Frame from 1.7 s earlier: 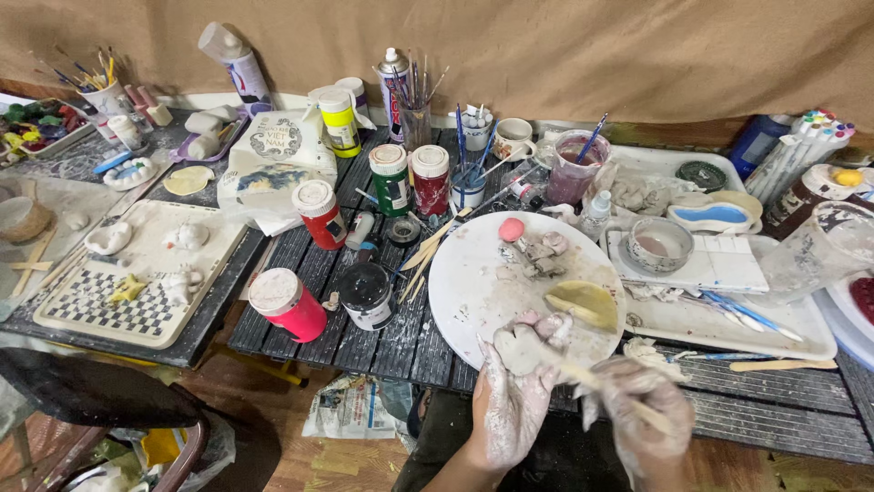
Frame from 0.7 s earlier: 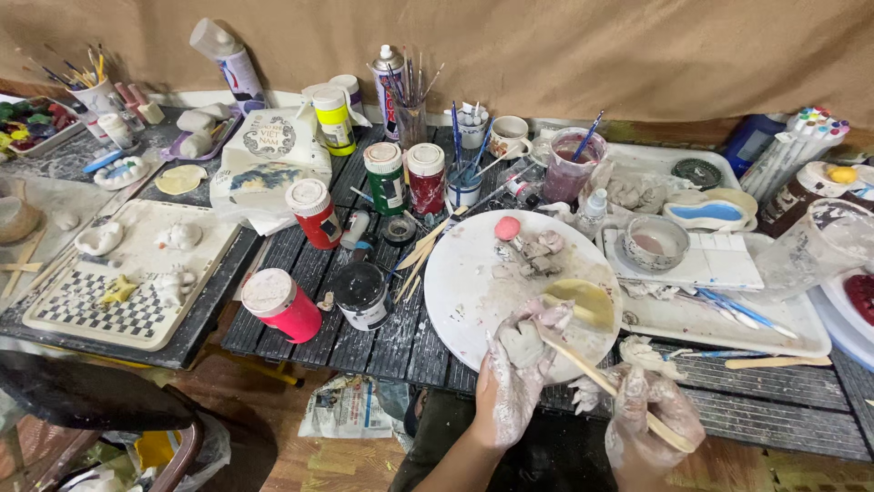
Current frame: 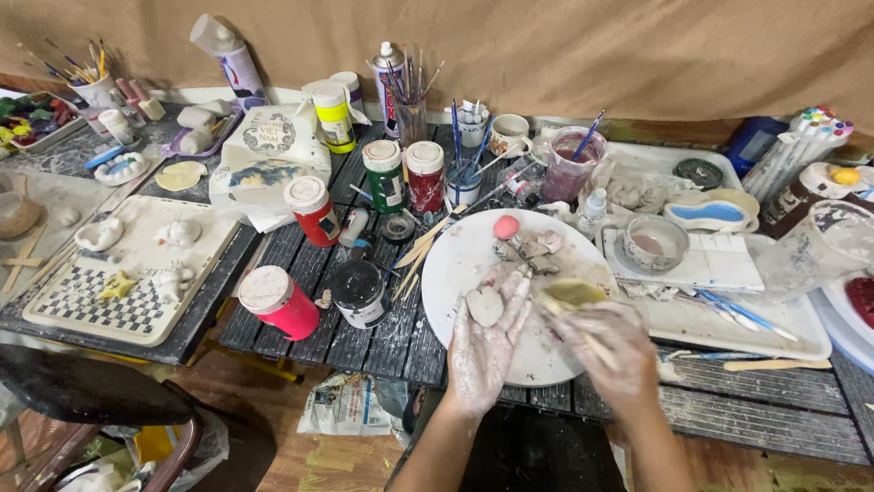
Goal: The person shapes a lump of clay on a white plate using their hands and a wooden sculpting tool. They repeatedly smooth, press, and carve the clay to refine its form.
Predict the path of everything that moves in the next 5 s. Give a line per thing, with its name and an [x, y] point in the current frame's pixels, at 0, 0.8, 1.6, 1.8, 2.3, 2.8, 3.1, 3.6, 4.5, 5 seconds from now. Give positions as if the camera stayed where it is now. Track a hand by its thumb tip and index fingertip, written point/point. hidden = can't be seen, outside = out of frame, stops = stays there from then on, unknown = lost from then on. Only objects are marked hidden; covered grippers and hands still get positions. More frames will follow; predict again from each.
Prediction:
heart-shaped grey clay lump: [485, 306] [495, 311] [498, 319] stops
wooden sculpting tool: [584, 336] [527, 366] hidden hidden hidden hidden hidden hidden hidden hidden
yellow clay-stained sponge: [574, 294] [589, 298] [522, 334] [530, 354] [540, 354] [516, 349] [551, 361] [544, 352] [525, 334] [522, 358]
left hand: [462, 294]/[497, 270] [474, 299]/[504, 281] [478, 312]/[509, 283] [475, 313]/[503, 284] [475, 313]/[504, 285] [476, 310]/[511, 289] [477, 314]/[510, 294] [474, 315]/[504, 286] [491, 326]/[511, 295] [481, 324]/[507, 293]
right hand: [569, 337]/[569, 318] [585, 316]/[595, 291] [522, 352]/[523, 319] [528, 361]/[532, 333] [531, 357]/[535, 334] [531, 368]/[522, 340] [548, 365]/[544, 340] [548, 362]/[543, 334] [532, 351]/[532, 324] [528, 372]/[525, 341]

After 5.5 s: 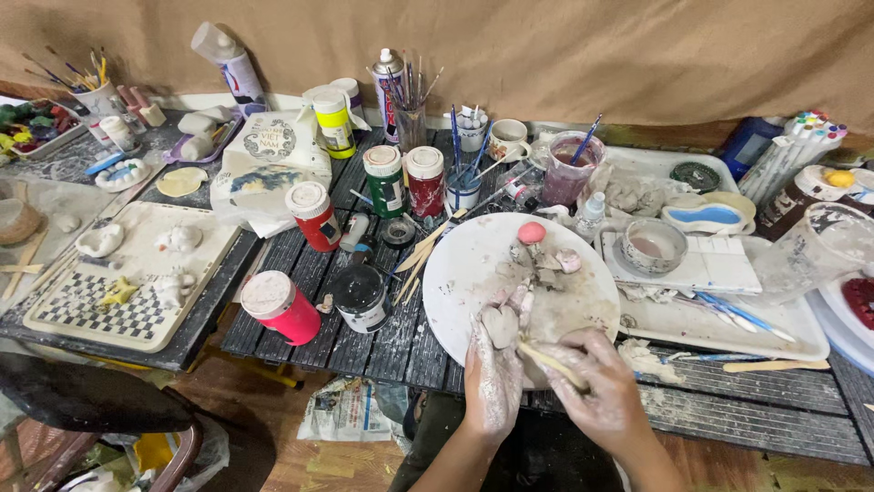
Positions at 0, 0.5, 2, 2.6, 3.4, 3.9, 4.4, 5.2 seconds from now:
yellow clay-stained sponge: [552, 365] [549, 344] [527, 341] [536, 353] [525, 349] [538, 377] [543, 355] [534, 353]
right hand: [545, 366]/[546, 343] [548, 357]/[543, 326] [533, 356]/[528, 327] [532, 362]/[529, 331] [530, 369]/[525, 335] [533, 379]/[530, 348] [537, 364]/[536, 336] [535, 367]/[533, 337]

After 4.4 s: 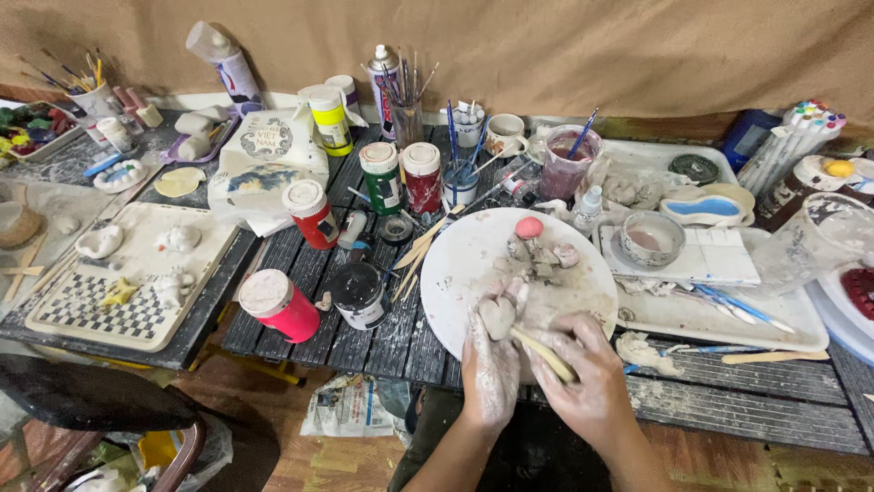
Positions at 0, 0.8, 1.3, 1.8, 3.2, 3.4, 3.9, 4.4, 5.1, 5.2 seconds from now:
heart-shaped grey clay lump: [496, 317] [496, 316] [495, 319] [499, 319] [503, 326] [510, 329] [502, 328] stops
yellow clay-stained sponge: [544, 354] [534, 353] [539, 372] [528, 365] [554, 341] [527, 356] [543, 332] [533, 344] [596, 296] [574, 307]
left hand: [470, 316]/[499, 287] [471, 314]/[501, 286] [469, 313]/[500, 283] [473, 316]/[502, 288] [477, 314]/[524, 298] [482, 315]/[538, 310] [474, 320]/[514, 302] [482, 320]/[517, 300] [481, 320]/[497, 283] [485, 319]/[493, 283]
right hand: [537, 362]/[536, 335] [535, 366]/[533, 336] [529, 370]/[528, 340] [520, 368]/[530, 339] [573, 368]/[540, 355] [553, 382]/[529, 376] [568, 356]/[539, 349] [586, 365]/[549, 360] [597, 306]/[603, 276] [583, 300]/[588, 272]

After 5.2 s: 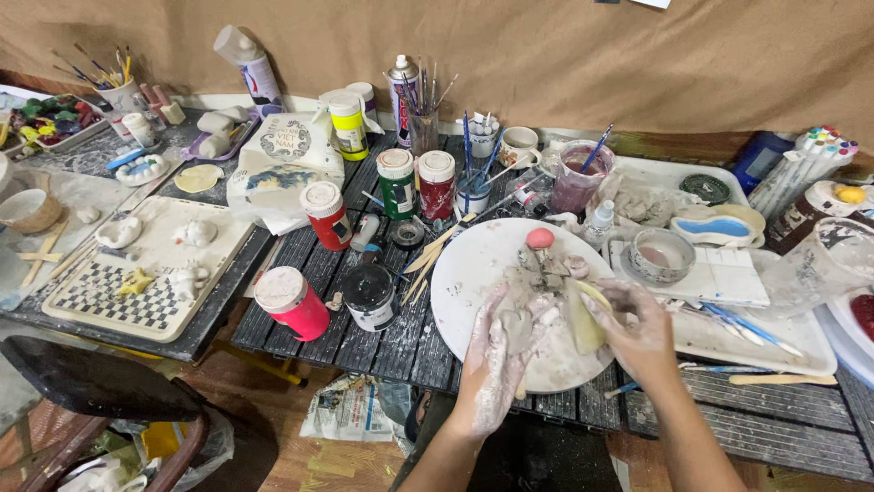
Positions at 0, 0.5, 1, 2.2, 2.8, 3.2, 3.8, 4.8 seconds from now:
heart-shaped grey clay lump: [515, 328] [529, 335] [539, 338] [555, 340] [536, 328] [527, 323] [535, 336] [534, 334]
yellow clay-stained sponge: [586, 316] [600, 299] [600, 299] [600, 299] [600, 299] [599, 307] [581, 339] [585, 324]
left hand: [498, 324]/[505, 289] [542, 350]/[517, 309] [547, 355]/[521, 312] [554, 372]/[549, 331] [540, 357]/[532, 318] [532, 351]/[520, 309] [533, 363]/[533, 321] [532, 360]/[534, 321]
right hand: [593, 310]/[598, 282] [586, 344]/[580, 313] [536, 371]/[560, 318] [560, 374]/[565, 314] [580, 348]/[592, 281] [584, 319]/[607, 301] [588, 369]/[564, 347] [588, 354]/[560, 342]

